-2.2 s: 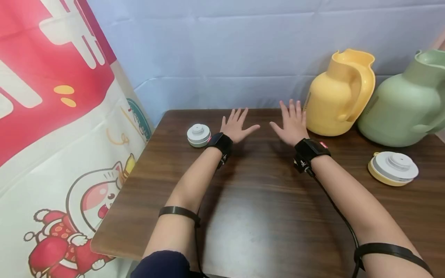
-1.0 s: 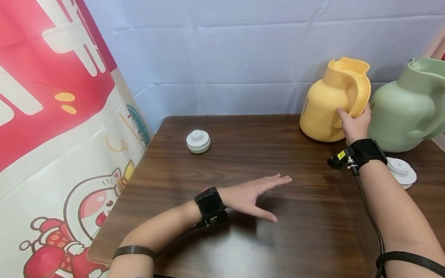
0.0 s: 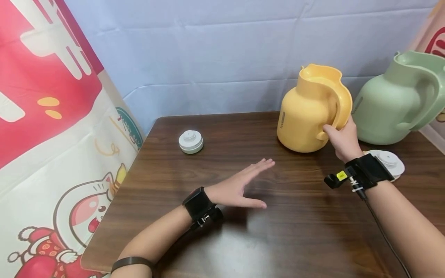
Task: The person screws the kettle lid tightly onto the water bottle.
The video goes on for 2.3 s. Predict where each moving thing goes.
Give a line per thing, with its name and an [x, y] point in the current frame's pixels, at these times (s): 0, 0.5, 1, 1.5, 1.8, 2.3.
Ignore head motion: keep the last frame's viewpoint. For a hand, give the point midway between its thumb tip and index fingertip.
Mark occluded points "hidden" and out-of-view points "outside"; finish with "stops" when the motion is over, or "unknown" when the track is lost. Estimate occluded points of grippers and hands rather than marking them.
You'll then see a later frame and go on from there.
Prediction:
yellow thermos kettle: [311, 111] [299, 124] [286, 136] [274, 149] [268, 157] [265, 158]
left hand: [274, 184] [270, 173] [263, 154] [258, 132] [256, 129] [256, 137]
right hand: [332, 118] [323, 131] [316, 139] [306, 154] [303, 161] [300, 157]

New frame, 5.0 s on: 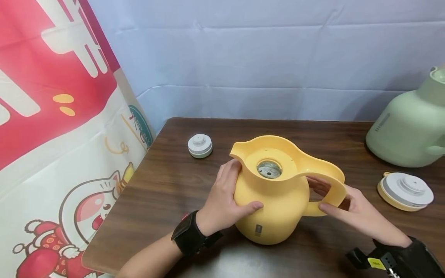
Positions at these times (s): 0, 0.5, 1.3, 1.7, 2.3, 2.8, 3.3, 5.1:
right hand: [320, 191] [344, 191] [381, 181] [391, 177] [417, 174] [428, 176] [426, 181] unknown

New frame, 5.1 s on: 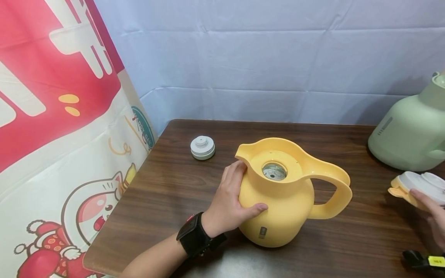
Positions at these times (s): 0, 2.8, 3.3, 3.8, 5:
yellow and white kettle lid: hidden hidden [419, 155] [414, 147] [375, 139]

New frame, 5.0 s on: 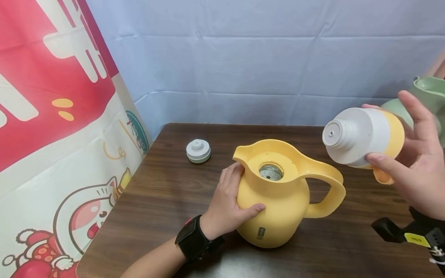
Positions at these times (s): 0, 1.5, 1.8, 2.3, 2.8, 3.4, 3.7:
yellow and white kettle lid: [366, 138] [324, 145] [313, 145] [291, 145] [280, 152] [272, 158] [272, 160]
right hand: [386, 129] [333, 143] [322, 143] [294, 142] [283, 156] [270, 166] [268, 167]

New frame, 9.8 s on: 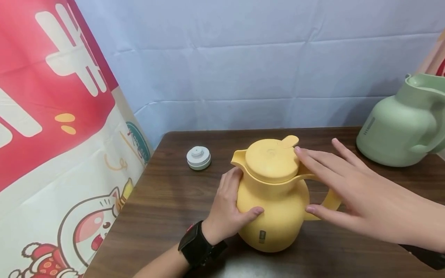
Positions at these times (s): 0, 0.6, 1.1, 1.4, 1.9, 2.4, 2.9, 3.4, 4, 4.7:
right hand: [305, 180] [310, 161] [316, 177] [315, 186] [302, 201] [283, 200] [266, 189] [267, 176] [272, 166] [277, 163]

